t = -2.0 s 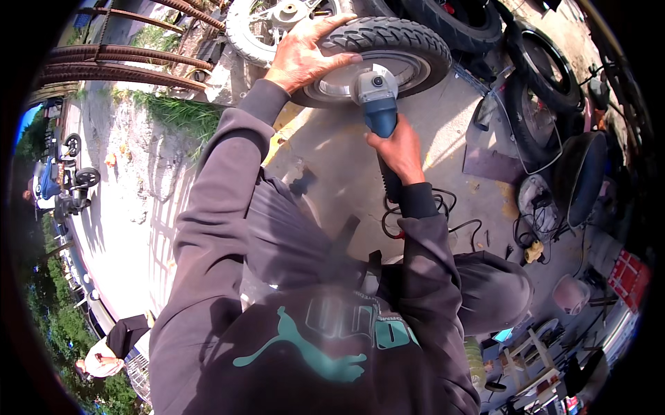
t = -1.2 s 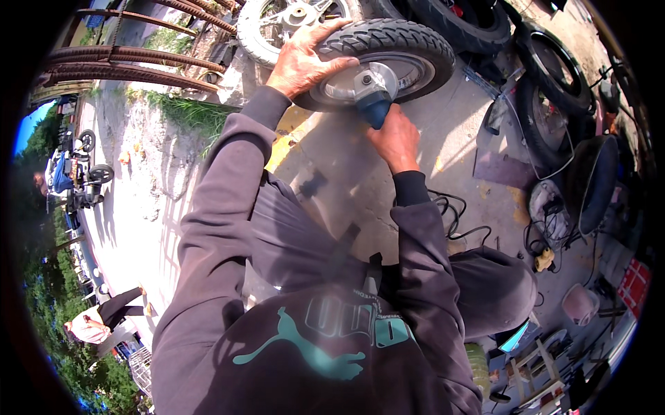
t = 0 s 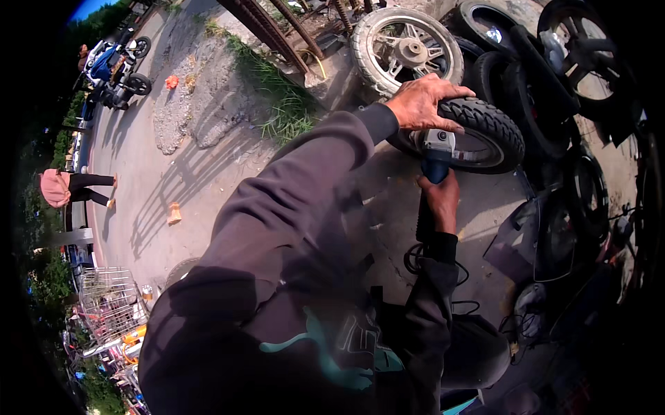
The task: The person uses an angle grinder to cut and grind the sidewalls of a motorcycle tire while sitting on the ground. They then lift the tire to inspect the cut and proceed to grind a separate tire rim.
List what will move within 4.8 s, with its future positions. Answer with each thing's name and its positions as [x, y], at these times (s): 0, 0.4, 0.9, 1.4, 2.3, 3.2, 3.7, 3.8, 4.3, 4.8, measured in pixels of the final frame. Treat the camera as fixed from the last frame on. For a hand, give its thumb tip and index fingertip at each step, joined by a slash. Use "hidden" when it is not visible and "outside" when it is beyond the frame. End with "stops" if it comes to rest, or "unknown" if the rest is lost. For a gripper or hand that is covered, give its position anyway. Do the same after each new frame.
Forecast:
blue angle grinder: [435, 166] [441, 168] [437, 163] [447, 167] [441, 204] [434, 172] stops
treaded black tire on silver rim: [459, 134] [461, 134] [465, 135] [469, 138] [438, 128] [458, 140] stops
left hand: [459, 135]/[471, 95] [459, 136]/[471, 96] [465, 139]/[478, 98] [474, 143]/[487, 104] [450, 116]/[472, 84] [477, 142]/[491, 109] [476, 141]/[490, 107] [474, 139]/[487, 105] stops
right hand: [421, 175]/[437, 169] [430, 186]/[450, 182] [424, 178]/[441, 173] [440, 186]/[458, 178] [425, 215]/[444, 209] [424, 189]/[442, 179] stops

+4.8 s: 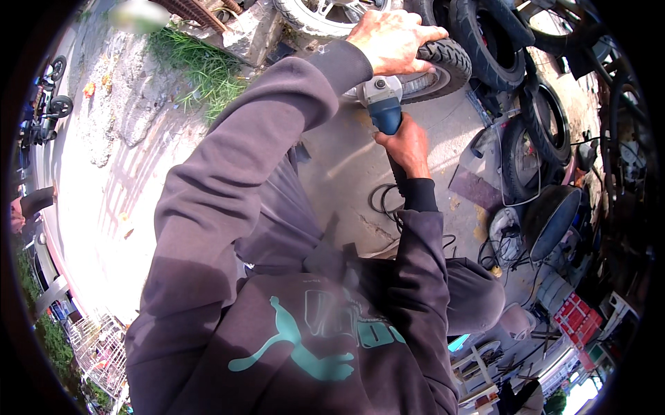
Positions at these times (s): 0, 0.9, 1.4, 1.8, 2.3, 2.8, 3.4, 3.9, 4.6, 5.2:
blue angle grinder: [386, 112] [380, 116] [364, 104] [378, 105] [363, 101] [377, 106] [364, 102] [372, 107] [371, 110] [421, 159]
treaded black tire on silver rim: [409, 72] [392, 63] [393, 66] [395, 67] [396, 68] [396, 69] [396, 68] [393, 67] [393, 67] [427, 77]
left hand: [431, 68]/[441, 34] [414, 55]/[428, 19] [415, 63]/[422, 25] [418, 66]/[425, 28] [418, 66]/[426, 28] [416, 67]/[429, 28] [416, 68]/[429, 29] [415, 64]/[424, 26] [413, 63]/[424, 25] [417, 83]/[453, 37]
right hand: [381, 133]/[397, 120] [368, 135]/[382, 124] [352, 124]/[364, 112] [369, 127]/[387, 116] [350, 119]/[363, 105] [369, 129]/[389, 116] [351, 123]/[370, 109] [358, 126]/[368, 115] [363, 133]/[382, 120] [405, 174]/[422, 167]

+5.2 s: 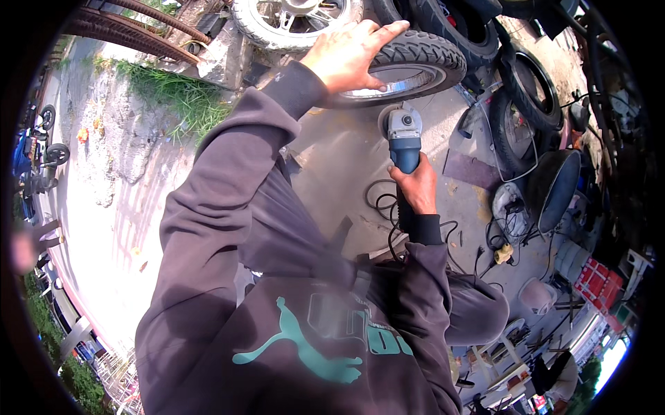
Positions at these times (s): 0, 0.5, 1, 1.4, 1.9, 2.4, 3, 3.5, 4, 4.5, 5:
blue angle grinder: [405, 150] [364, 133] [338, 110] [347, 113] [331, 109] [331, 111] [329, 114] [330, 115] [328, 111] [345, 113] [338, 112]
treaded black tire on silver rim: [391, 68] [346, 71] [354, 71] [353, 71] [353, 72] [352, 72] [352, 74] [355, 75] stops
left hand: [383, 76]/[407, 24] [345, 62]/[362, 18] [373, 64]/[378, 22] [364, 65]/[370, 22] [354, 65]/[361, 22] [351, 64]/[356, 22] [347, 63]/[354, 22] [354, 65]/[362, 22] [355, 68]/[364, 26] [363, 69]/[371, 26] [362, 72]/[370, 29]
right hand: [392, 167]/[408, 158] [353, 153]/[368, 139] [329, 133]/[344, 116] [338, 137]/[357, 121] [321, 133]/[337, 116] [320, 133]/[336, 117] [319, 137]/[335, 124] [319, 138]/[336, 125] [319, 134]/[334, 118] [337, 134]/[355, 119] [330, 133]/[349, 118]

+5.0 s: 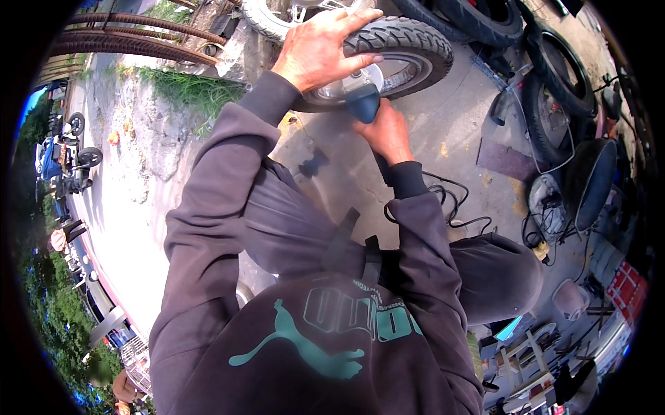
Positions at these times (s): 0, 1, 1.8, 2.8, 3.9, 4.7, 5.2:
blue angle grinder: [363, 102] [357, 105] [361, 104] [378, 103] [380, 106] [383, 106] [397, 113]
treaded black tire on silver rim: [372, 62] [370, 61] [374, 63] [388, 59] [388, 59] [389, 59] [404, 56]
left hand: [376, 58]/[378, 12] [375, 55]/[377, 9] [381, 56]/[385, 10] [407, 54]/[406, 9] [412, 53]/[410, 11] [408, 53]/[406, 10] [434, 53]/[431, 5]
right hand: [356, 124]/[376, 108] [351, 129]/[367, 112] [356, 129]/[374, 108] [373, 126]/[391, 105] [372, 130]/[388, 111] [377, 131]/[395, 110] [392, 136]/[412, 119]

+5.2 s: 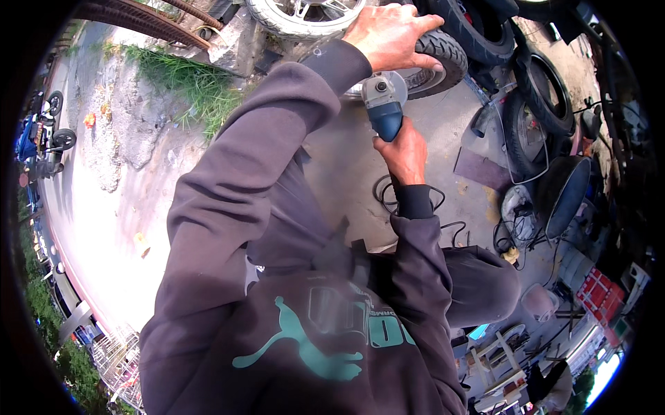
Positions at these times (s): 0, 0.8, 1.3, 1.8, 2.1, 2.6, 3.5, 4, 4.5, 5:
blue angle grinder: [387, 117] [370, 110] [366, 102] [365, 103] [362, 103] [363, 106] [360, 104] [371, 105] [398, 127] [365, 105]
treaded black tire on silver rim: [407, 64] [372, 59] [378, 59] [378, 59] [379, 61] [380, 62] [383, 64] [385, 63] [397, 60] [391, 66]
left hand: [436, 66]/[442, 21] [373, 50]/[390, 6] [388, 52]/[403, 10] [385, 52]/[400, 11] [386, 54]/[402, 13] [388, 56]/[403, 13] [385, 57]/[398, 10] [388, 55]/[406, 12] [376, 58]/[409, 12] [374, 62]/[412, 23]
right hand: [379, 139]/[399, 124] [360, 132]/[372, 120] [356, 124]/[372, 110] [357, 126]/[372, 111] [355, 126]/[372, 111] [355, 128]/[370, 116] [351, 126]/[368, 113] [364, 128]/[383, 118] [385, 148]/[403, 137] [354, 126]/[369, 113]

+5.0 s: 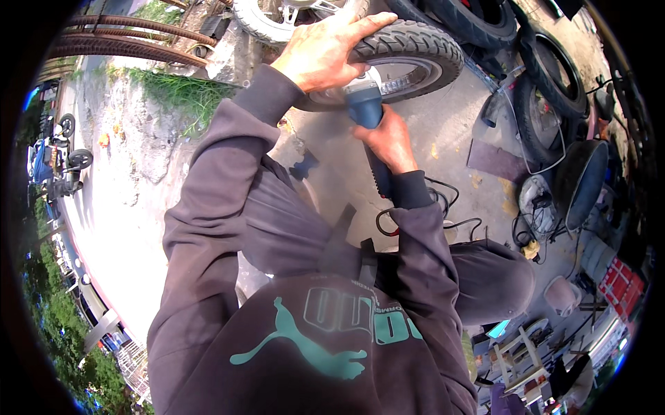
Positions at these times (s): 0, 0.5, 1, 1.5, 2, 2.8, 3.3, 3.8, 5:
blue angle grinder: [365, 105] [375, 105] [372, 104] [364, 105] [375, 108] [379, 105] [400, 123] [388, 103] [401, 97]
treaded black tire on silver rim: [379, 63] [379, 62] [378, 63] [376, 60] [378, 62] [381, 63] [382, 59] [405, 59] [418, 57]
left hand: [361, 61]/[394, 14] [365, 60]/[393, 13] [362, 58]/[392, 12] [358, 56]/[385, 7] [361, 59]/[392, 11] [368, 58]/[402, 15] [374, 50]/[406, 11] [410, 52]/[434, 14] [434, 43]/[450, 12]
right hand: [355, 128]/[370, 112] [365, 129]/[385, 113] [364, 128]/[385, 110] [353, 129]/[365, 112] [372, 133]/[390, 116] [373, 130]/[392, 114] [389, 147]/[409, 133] [378, 125]/[398, 111] [392, 119]/[410, 107]

